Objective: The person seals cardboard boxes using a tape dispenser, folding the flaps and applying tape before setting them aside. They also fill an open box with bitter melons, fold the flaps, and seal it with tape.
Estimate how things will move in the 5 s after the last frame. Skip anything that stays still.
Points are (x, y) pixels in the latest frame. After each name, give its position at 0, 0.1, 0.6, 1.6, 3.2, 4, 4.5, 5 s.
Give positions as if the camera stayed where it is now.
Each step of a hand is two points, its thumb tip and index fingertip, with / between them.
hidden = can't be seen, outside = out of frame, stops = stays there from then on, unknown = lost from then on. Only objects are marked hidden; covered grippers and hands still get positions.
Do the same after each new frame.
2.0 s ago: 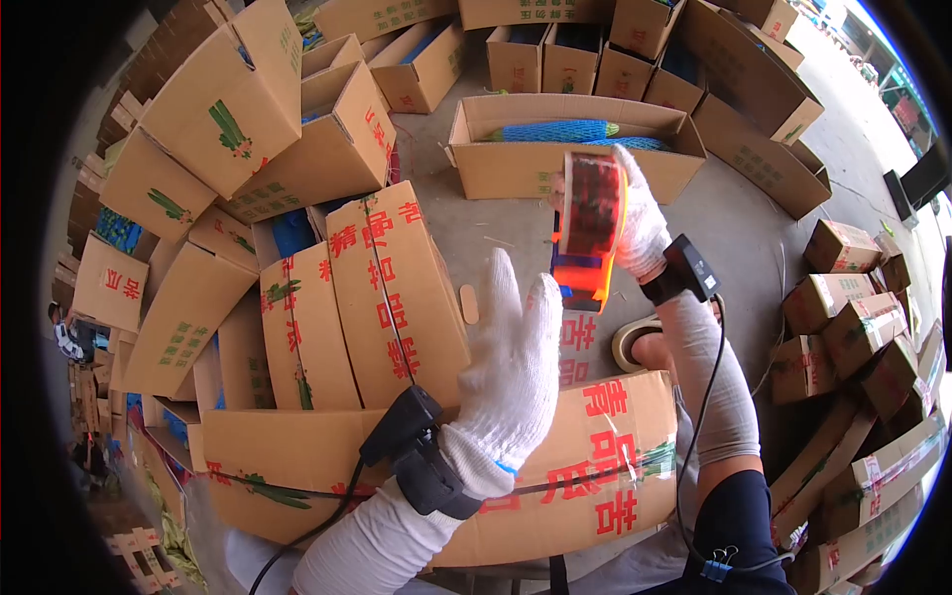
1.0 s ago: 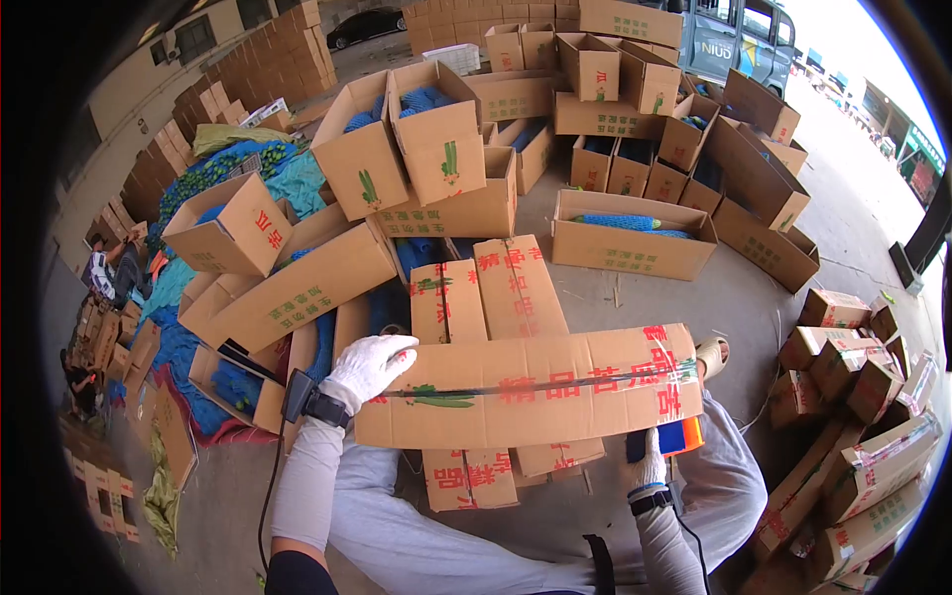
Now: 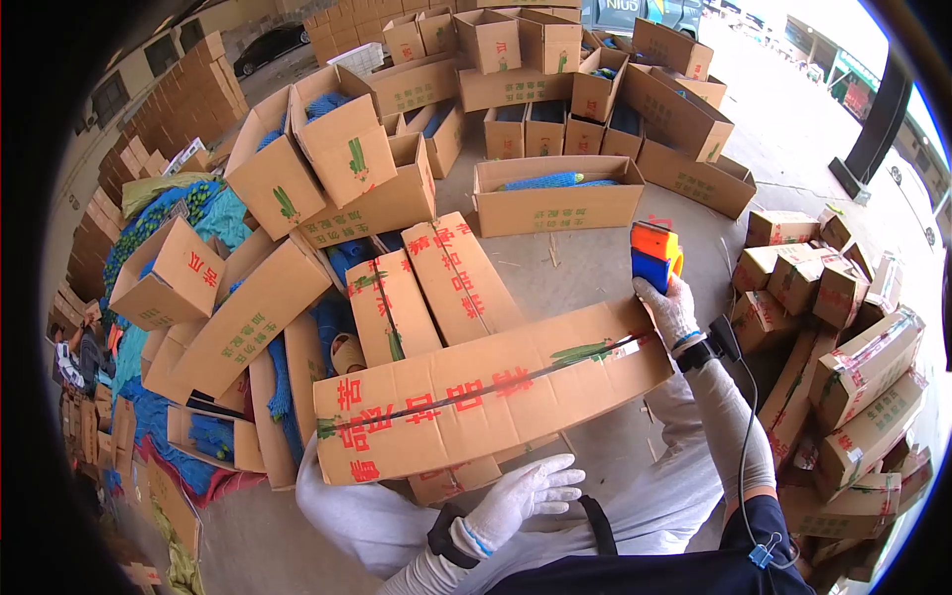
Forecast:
orange and blue tape dispenser: (654, 257) (705, 282) (708, 437) (627, 437) hidden (595, 396) (587, 386) (568, 386)
long cardboard box with printed tape: (491, 393) (499, 384) (499, 384) (529, 382) hidden hidden hidden hidden
long cardboard box of bitter melons: (167, 275) (167, 275) (167, 275) (167, 275) (167, 275) (167, 275) (168, 283) (235, 309)
left hand: (538, 465)/(565, 461) (565, 467)/(582, 456) (687, 381)/(707, 387) (605, 299)/(604, 298) unknown
right hand: (638, 285)/(641, 280) (682, 304)/(681, 301) (704, 469)/(691, 463) (611, 430)/(599, 416) unknown

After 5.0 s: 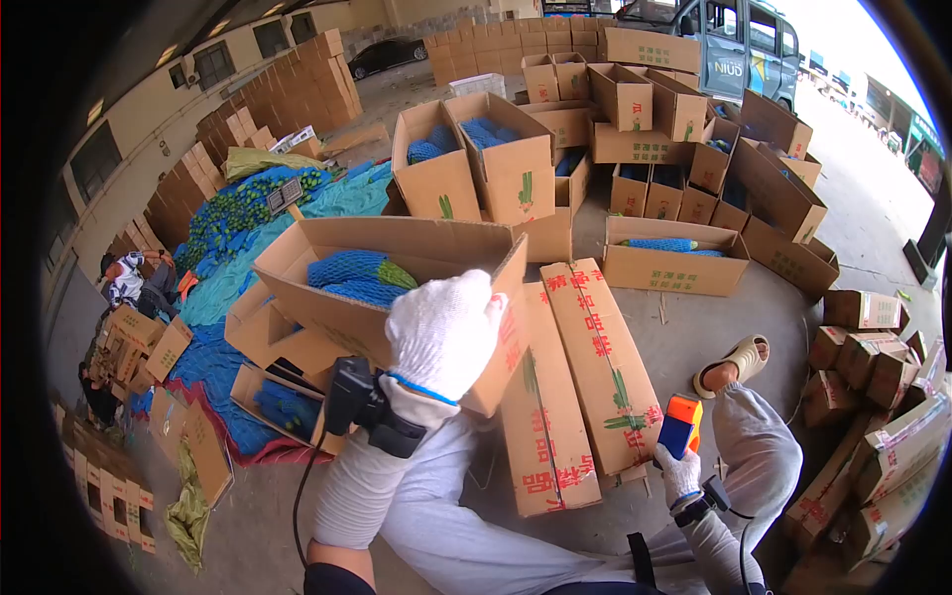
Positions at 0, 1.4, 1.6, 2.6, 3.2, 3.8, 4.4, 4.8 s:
orange and blue tape dispenser: (680, 427) (771, 337) (699, 375) (698, 398) (612, 373) (603, 388) (599, 395) (611, 394)
long cardboard box of bitter melons: (390, 297) (576, 409) (569, 411) (579, 422) (561, 426) (545, 427) (523, 434) (523, 434)
left hand: (497, 304)/(480, 302) (413, 426)/(407, 433) (471, 447)/(452, 447) (564, 419)/(546, 379) (551, 430)/(548, 415) (515, 422)/(525, 399) (535, 387)/(558, 369) (375, 419)/(396, 406)
right hand: (661, 445)/(661, 444) (799, 326)/(773, 331) (723, 369)/(700, 366) (730, 370)/(685, 373) (627, 361)/(623, 371) (613, 379)/(619, 393) (607, 393)/(624, 395) (613, 396)/(627, 388)

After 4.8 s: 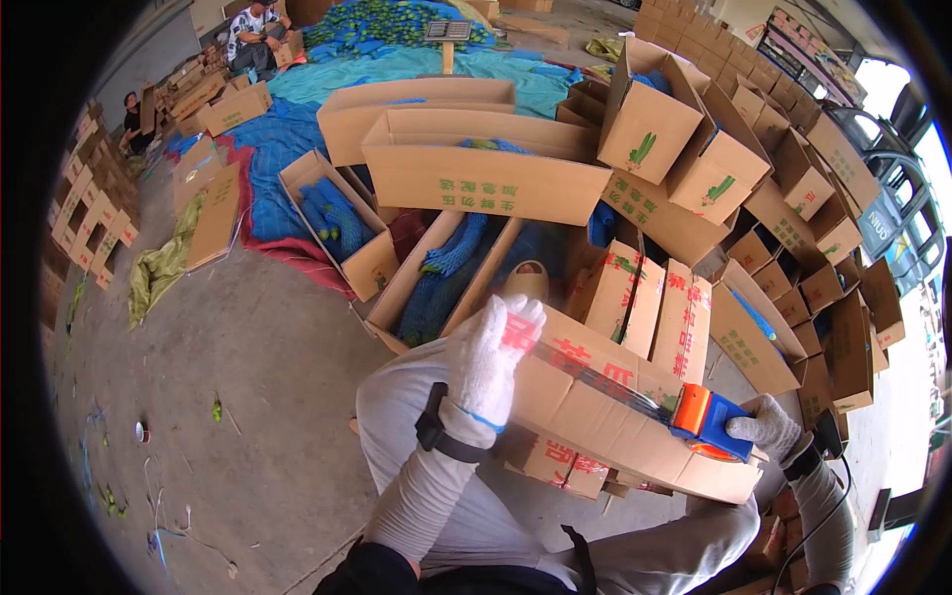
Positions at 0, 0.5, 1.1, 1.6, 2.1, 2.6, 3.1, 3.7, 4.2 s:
orange and blue tape dispenser: (711, 422) (659, 402) (655, 404) (778, 466) (755, 495) (721, 480) (751, 516) (733, 575) (693, 555)
long cardboard box of bitter melons: (617, 409) (617, 409) (634, 410) (676, 425) (677, 449) (654, 449) (765, 456) (761, 475) (705, 444)
left hand: (491, 299)/(519, 299) (448, 295)/(464, 299) (564, 344)/(559, 298) (617, 372)/(627, 333) (627, 372)/(633, 334) (633, 374)/(639, 342) (744, 479)/(753, 453) (773, 545)/(771, 548) (776, 448)/(764, 439)
right hand: (722, 428)/(718, 426) (661, 396)/(682, 398) (639, 394)/(687, 399) (770, 459)/(781, 458) (757, 496)/(757, 492) (728, 478)/(726, 475) (762, 517)/(747, 521) (735, 587)/(727, 576) (687, 572)/(681, 561)

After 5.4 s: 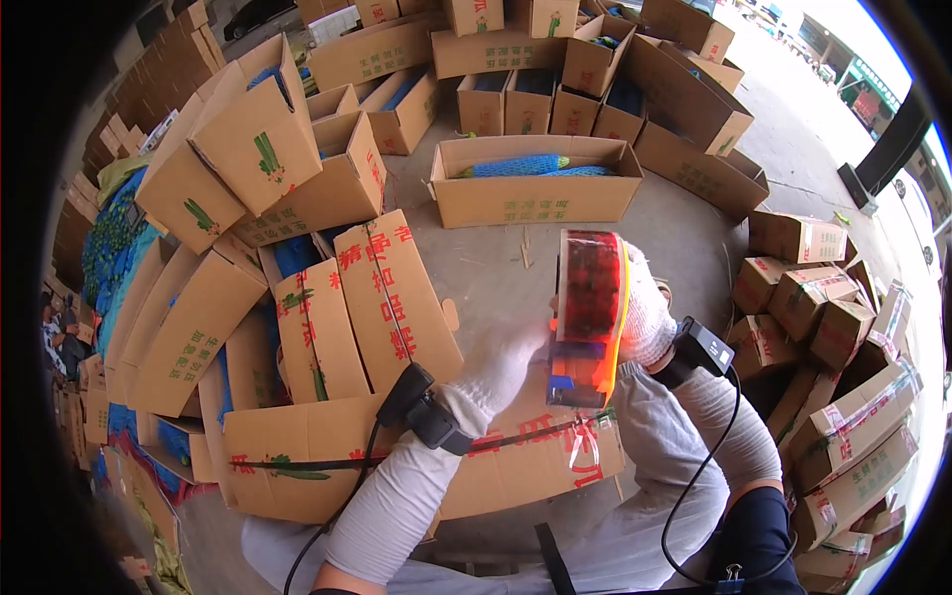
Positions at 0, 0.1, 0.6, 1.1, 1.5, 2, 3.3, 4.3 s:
orange and blue tape dispenser: (588, 317) (597, 341) (603, 481) (441, 373) (482, 351) (649, 550) hidden (535, 283)
long cardboard box of bitter melons: (424, 454) (424, 454) (414, 441) (398, 500) (375, 527) (443, 557) (459, 475) (447, 443)
left hand: (542, 333)/(554, 333) (562, 349)/(560, 355) (322, 436)/(313, 405) outside/(430, 561) (424, 542)/(486, 541) (555, 583)/(594, 535) (552, 371)/(545, 340) (509, 322)/(491, 294)
right hand: (587, 273)/(568, 265) (634, 297)/(612, 293) (583, 488)/(586, 472) (424, 417)/(434, 408) (480, 396)/(505, 378) (646, 589)/(638, 539) (571, 439)/(557, 422) (529, 249)/(513, 235)

